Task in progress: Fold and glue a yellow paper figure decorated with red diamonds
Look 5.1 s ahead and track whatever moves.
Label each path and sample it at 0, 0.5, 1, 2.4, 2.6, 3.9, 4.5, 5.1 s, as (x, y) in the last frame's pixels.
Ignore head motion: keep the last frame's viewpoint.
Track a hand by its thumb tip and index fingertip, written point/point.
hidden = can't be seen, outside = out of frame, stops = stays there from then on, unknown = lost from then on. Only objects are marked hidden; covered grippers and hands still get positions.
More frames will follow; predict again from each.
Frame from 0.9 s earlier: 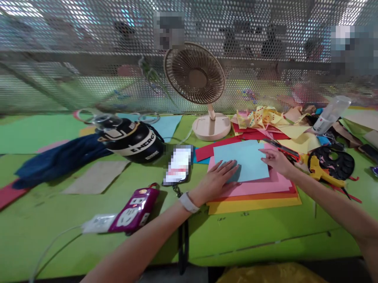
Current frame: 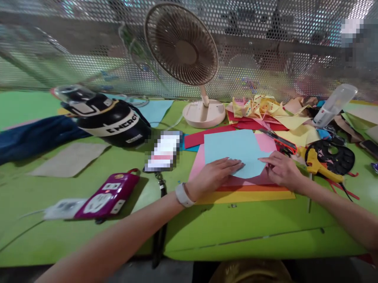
light blue folded paper sheet: (236, 154) (242, 161) (238, 160) (234, 158) (235, 158) (237, 158) stops
left hand: (230, 173)/(243, 167) (233, 172)/(228, 179) (229, 169)/(223, 175) (232, 186)/(240, 167) (233, 186)/(240, 166) (236, 190)/(241, 169) (237, 193)/(241, 169) (237, 193)/(242, 169)
right hand: (268, 169)/(258, 163) (264, 168)/(264, 170) (252, 195)/(246, 169) (250, 195)/(246, 170) (250, 195)/(246, 171) (249, 206)/(246, 175) (250, 205)/(246, 175) (253, 206)/(252, 172)

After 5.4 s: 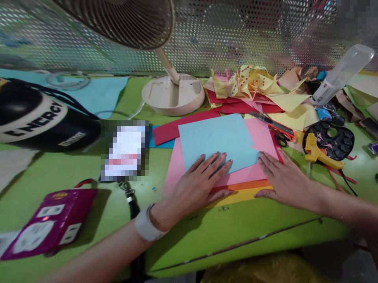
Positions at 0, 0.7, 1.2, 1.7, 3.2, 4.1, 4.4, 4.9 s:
light blue folded paper sheet: (226, 149) (230, 148) (229, 149) (230, 155) (231, 146) (248, 145) (244, 146) (244, 147)
left hand: (230, 190)/(233, 163) (252, 187)/(256, 160) (228, 203)/(236, 170) (204, 215)/(214, 181) (213, 142)/(214, 147) (229, 170)/(230, 147) (231, 171)/(236, 152) (227, 183)/(241, 178)
right hand: (255, 196)/(256, 161) (253, 193)/(260, 159) (256, 190)/(261, 159) (264, 184)/(269, 157) (259, 157)/(253, 142) (260, 152)/(246, 143) (260, 150)/(248, 143) (259, 154)/(246, 148)

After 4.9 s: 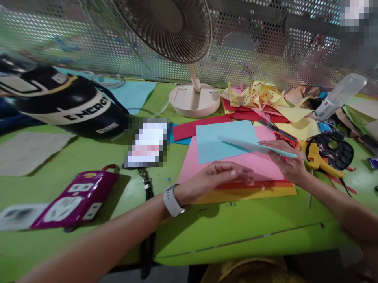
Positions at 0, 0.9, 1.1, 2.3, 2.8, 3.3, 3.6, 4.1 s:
light blue folded paper sheet: (256, 147) (245, 158) (244, 157) (239, 149) (249, 155) (240, 154) (240, 150) (239, 148)
left hand: (241, 174)/(251, 174) (230, 148)/(229, 151) (231, 149)/(230, 151) (223, 142)/(221, 147) (224, 168)/(234, 164) (225, 182)/(226, 178) (225, 165)/(224, 169) (227, 154)/(224, 157)
right hand: (268, 153)/(257, 148) (259, 183)/(244, 177) (258, 184)/(242, 181) (263, 162)/(265, 140) (272, 150)/(259, 146) (260, 168)/(253, 168) (255, 159)/(257, 161) (251, 150)/(258, 152)

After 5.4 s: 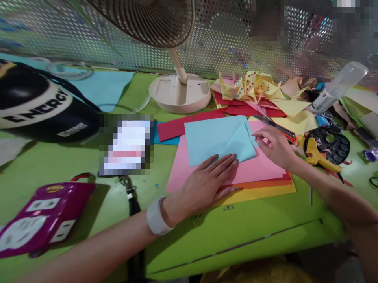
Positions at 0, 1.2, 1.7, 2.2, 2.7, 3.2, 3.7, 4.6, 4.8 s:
left hand: (238, 191)/(239, 163) (218, 191)/(223, 156) (242, 201)/(243, 158) (241, 202)/(241, 158) (241, 201)/(241, 160) (241, 199)/(241, 161) (240, 200)/(240, 160) (233, 201)/(239, 161) (222, 207)/(230, 166)
right hand: (256, 141)/(250, 138) (245, 180)/(236, 155) (244, 181)/(236, 155) (242, 183)/(235, 159) (242, 183)/(238, 160) (251, 176)/(249, 153) (233, 150)/(236, 131) (248, 192)/(246, 156) (251, 191)/(249, 156)

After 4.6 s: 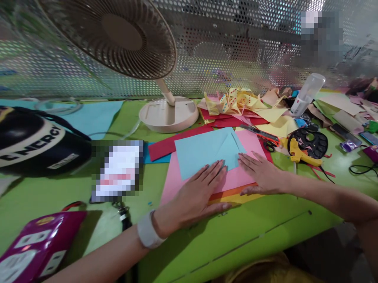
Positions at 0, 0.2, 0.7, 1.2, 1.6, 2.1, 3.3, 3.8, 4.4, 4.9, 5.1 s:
orange utility knife: (264, 134) (264, 134) (264, 134) (260, 133) (254, 148) (257, 158) (258, 158) (257, 161) (254, 162) (250, 165) (250, 166)
left hand: (228, 208)/(229, 168) (217, 216)/(220, 174) (213, 204)/(213, 166) (230, 205)/(231, 167) (231, 207)/(231, 168) (229, 206)/(231, 168) (230, 206)/(231, 168) (231, 206)/(231, 168) (230, 206)/(231, 168) (232, 207)/(232, 167) (224, 194)/(227, 165)
right hand: (240, 196)/(236, 163) (243, 195)/(239, 162) (259, 141)/(258, 128) (269, 137)/(261, 131) (268, 149)/(257, 147) (265, 160)/(255, 156) (270, 158)/(257, 158) (268, 162)/(254, 161) (265, 163)/(253, 161) (266, 164)/(249, 166) (266, 164)/(250, 165)

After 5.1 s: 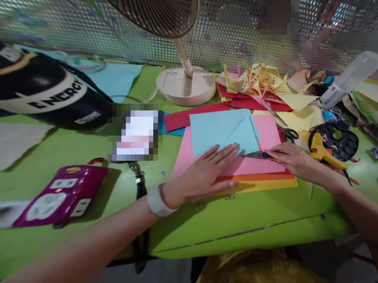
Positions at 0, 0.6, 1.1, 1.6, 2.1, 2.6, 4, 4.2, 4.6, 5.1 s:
orange utility knife: (266, 156) (257, 155) (254, 156) (255, 155) (256, 156) (253, 157) (249, 159) (248, 159) (246, 161) (242, 161)
left hand: (234, 179)/(240, 149) (218, 150)/(226, 147) (217, 150)/(226, 146) (217, 156)/(224, 149) (218, 157)/(226, 156) (215, 156)/(231, 153) stops
right hand: (282, 157)/(264, 155) (269, 158)/(254, 155) (267, 160)/(251, 158) (265, 160)/(251, 155) (268, 159)/(254, 155) (264, 160)/(251, 158) (260, 163)/(248, 160) (259, 164)/(246, 162) (257, 164)/(245, 163) (255, 165)/(243, 163)

